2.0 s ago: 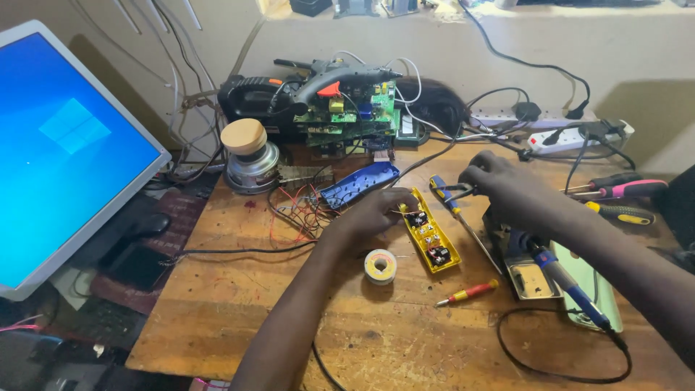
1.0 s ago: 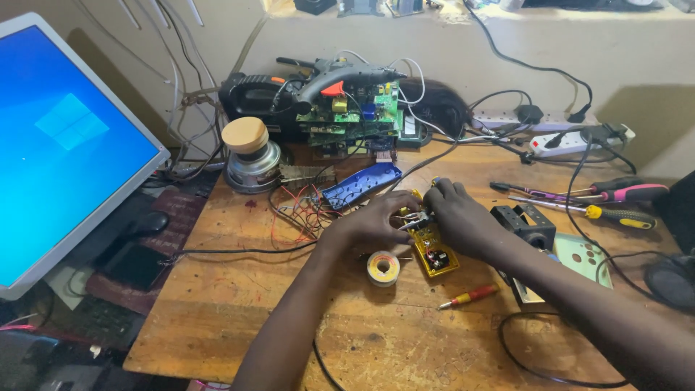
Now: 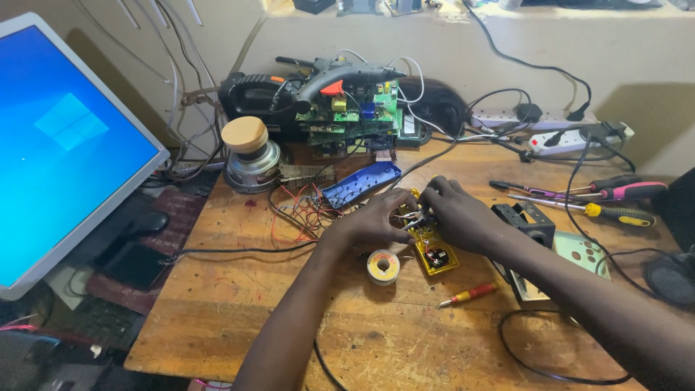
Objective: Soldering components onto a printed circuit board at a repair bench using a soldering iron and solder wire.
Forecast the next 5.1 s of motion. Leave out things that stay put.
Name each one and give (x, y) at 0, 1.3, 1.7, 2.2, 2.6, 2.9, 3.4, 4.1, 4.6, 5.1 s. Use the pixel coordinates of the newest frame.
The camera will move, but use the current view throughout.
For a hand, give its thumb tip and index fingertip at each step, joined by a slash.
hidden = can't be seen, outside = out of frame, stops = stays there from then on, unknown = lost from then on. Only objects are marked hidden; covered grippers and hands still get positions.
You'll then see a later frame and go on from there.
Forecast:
yellow plastic device casing with circuit parts: (428, 237) (431, 227) (434, 227) (434, 225) (432, 228) (433, 227) (426, 226) (430, 231) (423, 222) (422, 220)
black-handled needle-nose pliers: (420, 219) (451, 190) (449, 184) (450, 182) (449, 173) (449, 174) (446, 180) stops
left hand: (413, 248)/(412, 215) (412, 219)/(414, 206) (401, 200)/(419, 195) (383, 207)/(395, 213) (405, 228)/(427, 214) (411, 223)/(419, 217) (409, 221)/(417, 212) (408, 224)/(416, 209) (409, 224)/(412, 210) (409, 222)/(410, 209)
right hand: (437, 222)/(429, 206) (463, 196)/(462, 182) (460, 194)/(461, 179) (458, 195)/(467, 193) (464, 179)/(465, 175) (451, 190)/(453, 178) (426, 219)/(427, 215) (424, 219)/(420, 218) (423, 221)/(421, 217) (418, 225)/(424, 215)

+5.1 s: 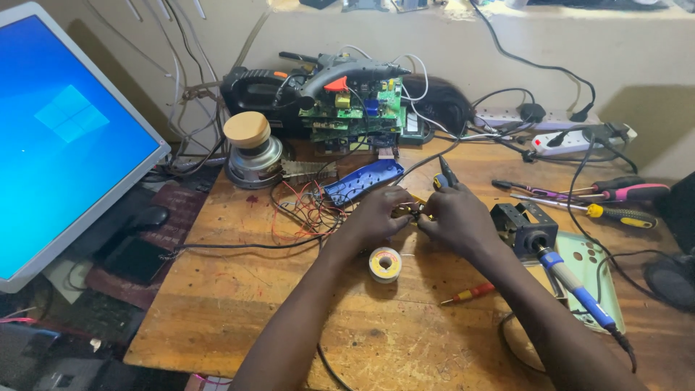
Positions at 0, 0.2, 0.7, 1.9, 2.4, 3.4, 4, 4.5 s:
yellow plastic device casing with circuit parts: (426, 218) (425, 219) (424, 217) (427, 216) (436, 219) (437, 228) (432, 225) (432, 226)
black-handled needle-nose pliers: (450, 177) (450, 177) (450, 177) (450, 177) (453, 181) (457, 184) (437, 203) (427, 201)
short thin orange wire: (410, 206) (413, 206) (414, 203) (412, 199) (412, 197) (413, 192) (407, 190) (407, 188)
left hand: (413, 221)/(414, 208) (412, 221)/(413, 209) (413, 222)/(413, 208) (413, 220)/(421, 196) (425, 198)/(429, 192) (413, 191)/(416, 191) stops
right hand: (421, 223)/(428, 214) (425, 215)/(431, 212) (423, 217)/(430, 211) (434, 216)/(429, 210) (455, 187)/(471, 190) (491, 189)/(464, 175) (471, 203)/(438, 186) (453, 199)/(439, 185)

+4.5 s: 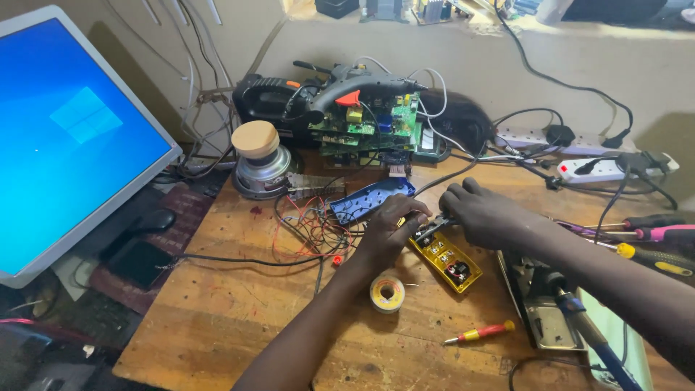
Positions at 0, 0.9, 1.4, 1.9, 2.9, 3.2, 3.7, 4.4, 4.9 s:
yellow plastic device casing with circuit parts: (441, 254) (436, 262) (436, 264) (436, 261) (431, 263) (426, 258) (426, 258) (431, 267) (434, 263)
black-handled needle-nose pliers: (438, 225) (424, 235) (426, 236) (425, 235) (430, 231) (428, 222) (448, 198) (412, 222) (467, 219)
short thin orange wire: (416, 214) (411, 210) (410, 211) (408, 211) (407, 207) (397, 200) hidden hidden hidden
left hand: (427, 216)/(430, 213) (421, 212)/(427, 210) (420, 212)/(427, 211) (419, 213)/(426, 212) (416, 211)/(423, 211) (399, 201)/(406, 202) (391, 227)/(399, 223) (391, 231)/(397, 228) (397, 236)/(394, 235)
right hand: (466, 224)/(452, 208) (434, 232)/(434, 221) (431, 236)/(435, 224) (431, 233)/(432, 222) (440, 237)/(437, 222) (444, 222)/(441, 212) (448, 219)/(460, 218) (415, 246)/(421, 241) (457, 237)/(459, 228)

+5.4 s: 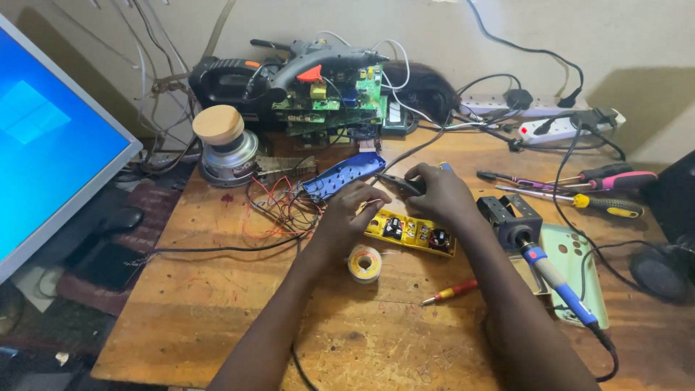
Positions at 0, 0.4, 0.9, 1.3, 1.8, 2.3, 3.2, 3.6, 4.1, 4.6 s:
short thin orange wire: (372, 202) (378, 210) (404, 202) (407, 202) hidden hidden hidden hidden hidden hidden
left hand: (379, 203)/(387, 200) (386, 209)/(390, 208) (403, 202)/(402, 196) (393, 209)/(396, 202) (393, 232)/(398, 227) (386, 239)/(390, 235) (385, 233)/(387, 232) (381, 225)/(387, 219) (375, 216)/(376, 214) (243, 186)/(254, 170)
right hand: (409, 203)/(408, 181) (416, 196)/(410, 179) (409, 212)/(405, 192) (419, 207)/(414, 202) (431, 206)/(427, 203) (420, 216)/(417, 213) (427, 217)/(422, 213) (425, 211)/(424, 208) (422, 199)/(421, 199) (455, 163)/(459, 152)

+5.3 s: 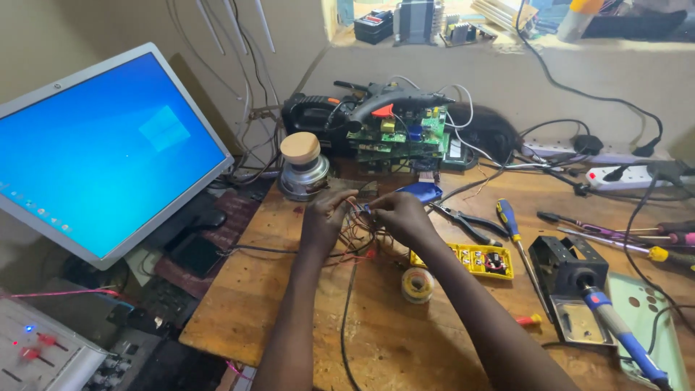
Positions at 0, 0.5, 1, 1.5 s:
tangle of thin red and black wires: (356, 226) (382, 216) (383, 220) (389, 227)
left hand: (351, 199)/(358, 192) (356, 210)/(347, 180) (457, 216)/(462, 215) (464, 229)/(460, 229)
right hand: (373, 209)/(369, 203) (480, 183)/(481, 176) (476, 216)/(484, 201) (474, 231)/(471, 232)

